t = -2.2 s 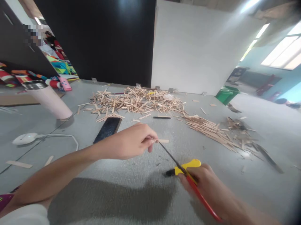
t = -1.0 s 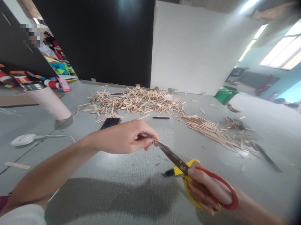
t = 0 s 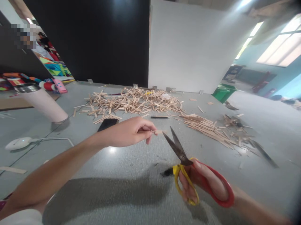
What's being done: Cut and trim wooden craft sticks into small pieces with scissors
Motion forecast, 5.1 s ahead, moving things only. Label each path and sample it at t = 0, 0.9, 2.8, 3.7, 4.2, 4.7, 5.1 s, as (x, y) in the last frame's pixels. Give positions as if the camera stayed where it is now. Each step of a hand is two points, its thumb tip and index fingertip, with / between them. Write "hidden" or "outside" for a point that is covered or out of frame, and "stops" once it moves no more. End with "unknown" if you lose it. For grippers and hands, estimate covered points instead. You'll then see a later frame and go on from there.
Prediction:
scissors with red and yellow handles: (186, 162) (191, 179) hidden hidden (193, 174) (191, 174) (190, 174)
flat wooden craft stick: (157, 132) (164, 132) (164, 138) (165, 135) (161, 136) (151, 131) (161, 133)
left hand: (154, 135)/(156, 140) (157, 129)/(159, 141) (165, 152)/(164, 146) (160, 147)/(163, 141) (157, 141)/(164, 139) (153, 136)/(156, 135) (157, 137)/(162, 140)
right hand: (191, 156)/(185, 191) (182, 195)/(183, 203) unknown

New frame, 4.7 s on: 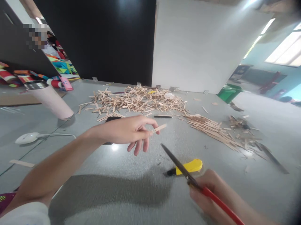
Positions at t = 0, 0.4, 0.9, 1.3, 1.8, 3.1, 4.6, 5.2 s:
scissors with red and yellow handles: (196, 175) (195, 175) (197, 177) (197, 180) (198, 183) (194, 168) (197, 175) (193, 173)
flat wooden craft stick: (156, 130) (166, 133) (168, 128) (170, 131) (170, 133) (166, 132) (169, 132) (164, 139)
left hand: (157, 135)/(160, 135) (162, 136)/(167, 140) (165, 129)/(165, 140) (161, 127)/(164, 140) (170, 143)/(173, 140) (159, 138)/(165, 137) (168, 140)/(171, 139) (157, 143)/(168, 145)

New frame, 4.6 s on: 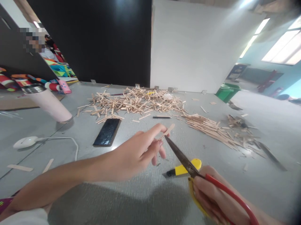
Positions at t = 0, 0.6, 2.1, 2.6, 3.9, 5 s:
scissors with red and yellow handles: (195, 174) (191, 173) (189, 179) (188, 182) (191, 181) (192, 181)
flat wooden craft stick: (166, 133) (161, 140) (157, 144) (157, 144) hidden (160, 139)
left hand: (165, 141)/(169, 139) (154, 144)/(166, 145) (159, 132)/(156, 144) (159, 134)/(157, 146) (159, 139)/(154, 150) (164, 128)/(156, 140)
right hand: (187, 175)/(211, 210) (188, 176)/(209, 205) (194, 188)/(191, 199) (188, 190)/(191, 199) (186, 186)/(195, 202) (194, 189)/(195, 210)

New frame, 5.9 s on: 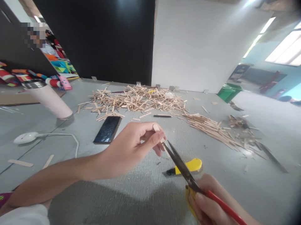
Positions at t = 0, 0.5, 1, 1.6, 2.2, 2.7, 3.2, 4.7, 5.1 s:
scissors with red and yellow handles: (192, 183) (190, 182) (187, 180) (187, 181) (187, 180) (185, 181) (187, 179) (191, 179) (190, 178)
flat wooden craft stick: (162, 140) (162, 140) (162, 142) (159, 139) (159, 141) (158, 143) (161, 141) (156, 135) (157, 135)
left hand: (167, 133)/(163, 146) (167, 133)/(166, 147) (167, 135)/(164, 150) (162, 135)/(154, 150) (162, 132)/(152, 148) (163, 135)/(149, 150) (165, 136)/(157, 149) (160, 133)/(153, 143) (161, 126)/(161, 124)

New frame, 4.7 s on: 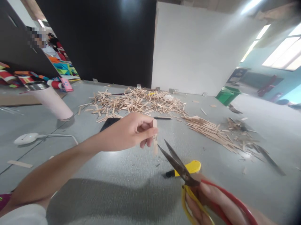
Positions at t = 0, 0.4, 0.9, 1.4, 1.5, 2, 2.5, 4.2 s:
scissors with red and yellow handles: (189, 180) (188, 180) (188, 178) (189, 179) (189, 180) (190, 182) (189, 182) (195, 182)
flat wooden craft stick: (155, 137) (157, 136) (158, 136) (158, 136) (159, 137) (162, 139) (161, 139) (160, 143)
left hand: (159, 134)/(152, 144) (161, 127)/(160, 126) (163, 128)/(162, 132) (162, 131)/(166, 128) (165, 131)/(166, 132) (169, 134)/(164, 145) (167, 135)/(166, 145) (163, 138)/(162, 148)
right hand: (192, 180)/(199, 217) (189, 184)/(193, 209) (186, 184)/(193, 205) (188, 185)/(190, 200) (190, 184)/(191, 202) (189, 192)/(195, 212) (190, 187)/(197, 211) (188, 187)/(197, 204)

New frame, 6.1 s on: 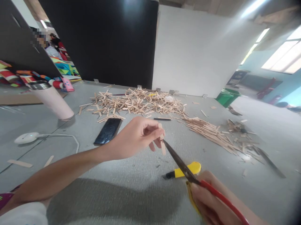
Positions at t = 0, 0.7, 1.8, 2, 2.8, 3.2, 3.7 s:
scissors with red and yellow handles: (191, 178) (186, 150) (190, 154) (189, 155) (189, 143) (185, 147) (194, 155)
flat wooden craft stick: (162, 140) (169, 144) (172, 155) (172, 156) (150, 208) (156, 203) (154, 131)
left hand: (165, 131)/(163, 143) (176, 141)/(171, 141) (171, 150)/(172, 157) (171, 151)/(171, 156) (155, 170)/(156, 174) (143, 207)/(152, 205) (165, 137)/(160, 138)
right hand: (186, 180)/(194, 199) (170, 155)/(182, 176) (177, 163)/(193, 178) (177, 163)/(192, 177) (176, 148)/(191, 162) (176, 152)/(193, 164) (183, 162)/(198, 174)

